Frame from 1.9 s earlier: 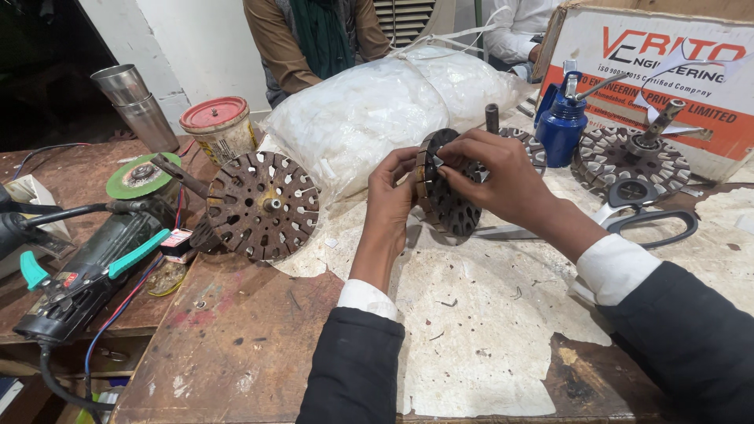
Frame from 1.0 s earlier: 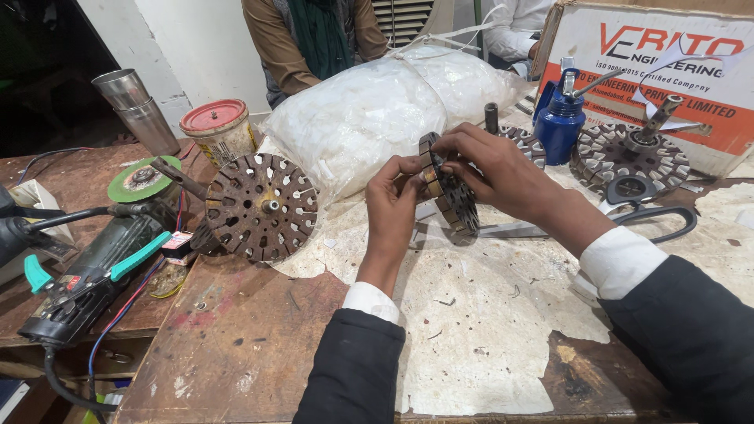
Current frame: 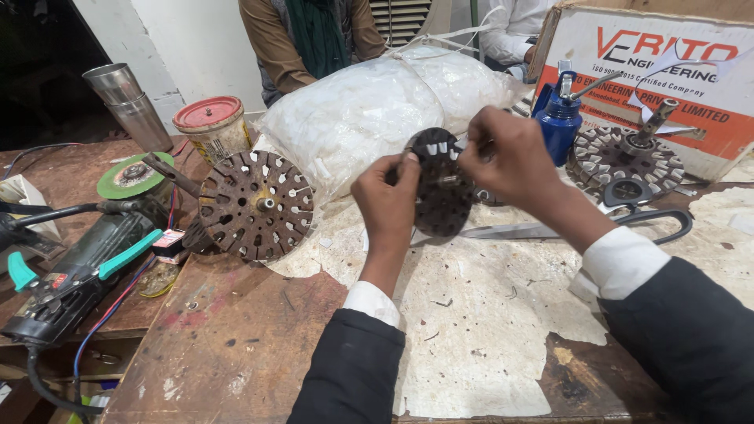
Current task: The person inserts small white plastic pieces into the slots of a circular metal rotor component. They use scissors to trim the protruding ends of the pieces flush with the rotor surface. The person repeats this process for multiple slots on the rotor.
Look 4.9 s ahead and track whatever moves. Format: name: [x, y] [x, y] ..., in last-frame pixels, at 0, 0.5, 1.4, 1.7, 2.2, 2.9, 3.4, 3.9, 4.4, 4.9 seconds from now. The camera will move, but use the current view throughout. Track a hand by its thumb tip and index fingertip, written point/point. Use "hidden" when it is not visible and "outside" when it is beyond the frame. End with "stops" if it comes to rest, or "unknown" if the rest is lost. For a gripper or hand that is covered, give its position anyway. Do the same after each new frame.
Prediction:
black slotted metal rotor: [438, 184] [422, 183] [414, 183] stops
large black-handled scissors: [595, 221] [595, 221] [595, 221] [595, 221] [595, 221] [508, 138] [484, 179] [468, 162] stops
small white plastic piece: [462, 141] [453, 170] [459, 157] [452, 153] [453, 157] [454, 158] [429, 152] [413, 139] [415, 145] hidden
left hand: [412, 158]/[412, 161] [408, 149]/[405, 131] [459, 162]/[459, 153] [451, 157]/[452, 155] [449, 158]/[452, 161] [444, 159]/[448, 157] [428, 155]/[441, 151] [411, 141]/[416, 142] [409, 158]/[415, 150] [413, 160]/[420, 146]
right hand: [464, 151]/[476, 143] [464, 175]/[465, 169] [462, 155]/[463, 148] [461, 157]/[460, 150] [518, 208]/[499, 185] [490, 149]/[494, 130] [516, 199]/[487, 142] [479, 229]/[472, 155] [492, 247]/[482, 157] [493, 244]/[480, 165]

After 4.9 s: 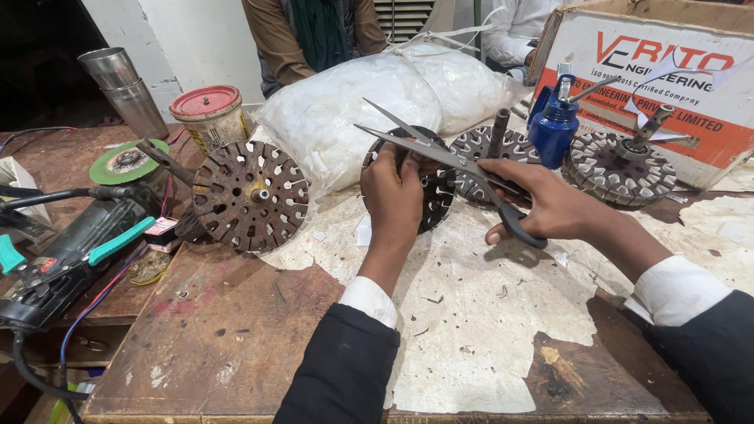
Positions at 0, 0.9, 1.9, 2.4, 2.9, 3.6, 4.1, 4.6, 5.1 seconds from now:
black slotted metal rotor: [409, 180] [409, 180] [409, 180] [409, 180] [415, 183] [420, 182] [424, 179] [419, 183] [418, 182]
large black-handled scissors: [464, 166] [473, 168] [500, 223] stops
small white plastic piece: hidden hidden [420, 140] [402, 128] [407, 152] [423, 150] [433, 149] [416, 156] [423, 164]
left hand: [410, 157]/[418, 144] [415, 155]/[425, 147] [418, 146]/[419, 142] [400, 138]/[399, 129] [383, 141]/[393, 146] [394, 139]/[407, 151] [436, 155]/[403, 149] [416, 157]/[403, 165] [425, 164]/[407, 152]
right hand: [486, 244]/[477, 165] [503, 217]/[490, 167] [428, 153]/[425, 134] [412, 134]/[406, 128] [413, 155]/[412, 144] [418, 150]/[421, 138] [435, 168]/[431, 118] [416, 188]/[410, 130] [420, 189]/[410, 130]

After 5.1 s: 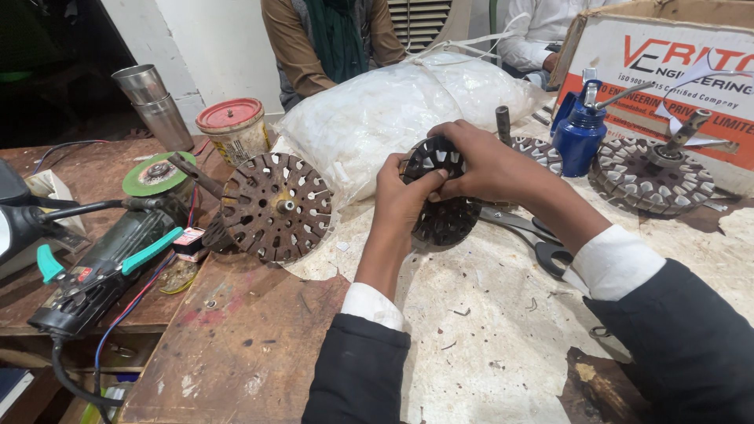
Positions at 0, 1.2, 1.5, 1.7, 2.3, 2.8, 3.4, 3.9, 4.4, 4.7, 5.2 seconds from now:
small white plastic piece: [443, 172] [426, 162] [427, 162] [431, 161] [423, 166] [426, 166] [429, 165] [431, 163] [426, 166] [436, 160] [456, 148]
left hand: [445, 172]/[427, 160] [399, 160]/[411, 163] [403, 159]/[414, 160] [402, 160]/[414, 160] [399, 161]/[410, 164] [398, 161]/[407, 165] [404, 161]/[412, 165] [418, 167]/[418, 155] [418, 173]/[421, 158] [410, 158]/[423, 159] [446, 153]/[443, 149]
right hand: [439, 197]/[429, 138] [427, 164]/[415, 143] [428, 165]/[413, 141] [434, 166]/[415, 141] [424, 167]/[419, 139] [432, 169]/[420, 139] [447, 168]/[423, 139] [446, 166]/[453, 163] [429, 165]/[439, 159] [431, 164]/[449, 161] [457, 151]/[465, 150]

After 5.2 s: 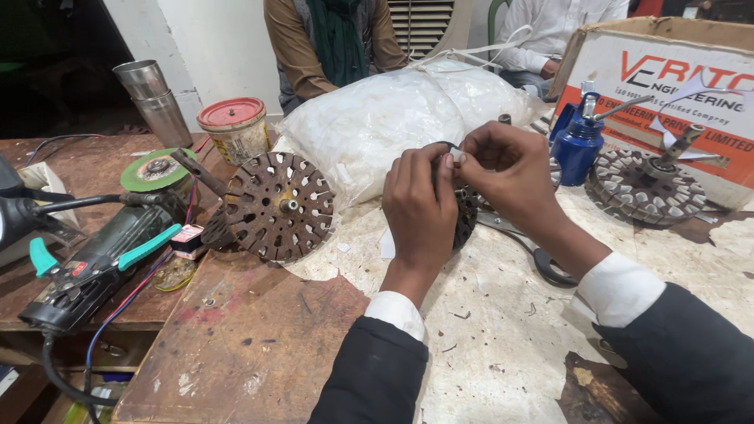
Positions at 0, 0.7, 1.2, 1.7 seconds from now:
small white plastic piece: [456, 154] [453, 159] [452, 157] [428, 158]
left hand: [447, 158]/[443, 154] [452, 161]/[449, 163] [452, 162]/[449, 169] [433, 161]/[425, 171]
right hand: [457, 157]/[464, 156] [461, 165]/[460, 159] [535, 260]/[545, 242] [533, 248]/[528, 226]

